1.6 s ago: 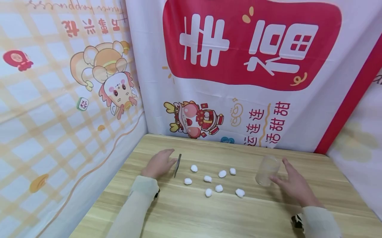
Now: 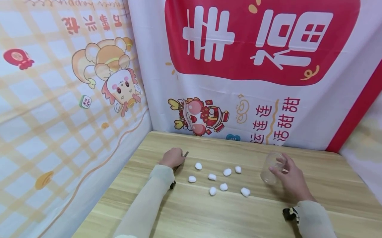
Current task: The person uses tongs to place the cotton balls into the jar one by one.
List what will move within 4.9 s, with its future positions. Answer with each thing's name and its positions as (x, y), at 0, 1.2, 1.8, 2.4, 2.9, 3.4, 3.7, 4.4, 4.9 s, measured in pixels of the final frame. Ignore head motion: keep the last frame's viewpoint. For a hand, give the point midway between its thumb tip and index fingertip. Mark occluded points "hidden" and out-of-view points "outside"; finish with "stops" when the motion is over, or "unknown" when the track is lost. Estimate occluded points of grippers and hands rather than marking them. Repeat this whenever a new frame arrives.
metal tweezers: (182, 161) (184, 155) (184, 144) (187, 148) (190, 150) (191, 151) stops
left hand: (179, 159) (182, 155) (184, 145) (184, 141) (183, 141) (186, 144) (185, 143) (187, 144) (189, 147)

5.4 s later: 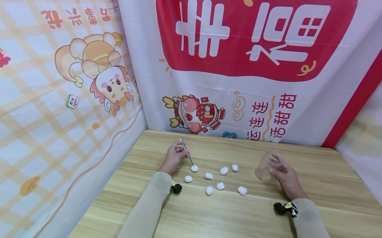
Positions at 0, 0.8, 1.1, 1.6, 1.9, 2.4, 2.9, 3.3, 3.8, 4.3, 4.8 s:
metal tweezers: (187, 153) (187, 148) (187, 144) (191, 140) (194, 136) (201, 133) (209, 131) (217, 129) (228, 129) (238, 129) (247, 132)
white cotton ball: (194, 169) (195, 163) (197, 161) (200, 157) (203, 153) (211, 150) (219, 148) (228, 147) (239, 147) (249, 147) (258, 150)
left hand: (184, 147) (183, 142) (184, 139) (187, 135) (190, 131) (197, 128) (204, 125) (213, 123) (224, 123) (234, 122) (243, 125)

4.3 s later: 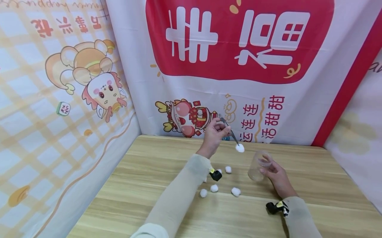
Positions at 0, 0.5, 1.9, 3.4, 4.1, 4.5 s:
metal tweezers: (229, 130) (238, 133) (251, 137) (252, 141) stops
white cotton ball: (240, 147) (248, 150) (261, 155) (260, 175) stops
left hand: (225, 124) (233, 126) (248, 130) (248, 134) (247, 134) (245, 133)

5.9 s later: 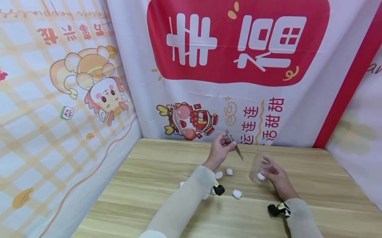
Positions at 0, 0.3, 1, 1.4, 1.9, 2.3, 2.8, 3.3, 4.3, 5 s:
metal tweezers: (235, 145) (233, 148) (228, 151) (227, 152) (225, 155) (225, 156) (224, 157) (224, 159) (225, 155) (228, 150)
white cotton ball: (229, 172) (229, 172) (229, 172) (229, 172) (229, 172) (229, 172) (229, 172) (230, 173) (231, 170) (235, 165)
left hand: (231, 140) (229, 142) (224, 145) (223, 146) (222, 148) (222, 151) (222, 152) (222, 154) (222, 150) (225, 145)

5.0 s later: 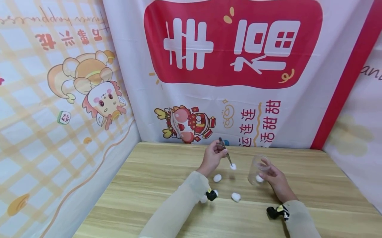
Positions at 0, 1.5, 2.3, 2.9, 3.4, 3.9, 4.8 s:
metal tweezers: (226, 152) (236, 137) (244, 134) (249, 134) (251, 138) (250, 141) (250, 146)
white cotton ball: (233, 167) (244, 153) (254, 150) (259, 151) (260, 154) (260, 157) (259, 162)
left hand: (223, 147) (233, 133) (241, 130) (246, 131) (248, 134) (247, 137) (247, 141)

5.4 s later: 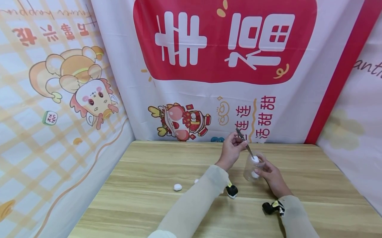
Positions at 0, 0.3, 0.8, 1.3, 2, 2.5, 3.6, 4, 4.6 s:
metal tweezers: (245, 144) (246, 144) (246, 144) (246, 144) (239, 142) (234, 147) (230, 159) (229, 163) (228, 169)
white cotton ball: (255, 159) (254, 161) (249, 172) (249, 172) (249, 172) (249, 173) (250, 174) (250, 174) hidden
left hand: (243, 139) (243, 140) (243, 139) (242, 138) (235, 137) (231, 141) (227, 153) (226, 157) (225, 162)

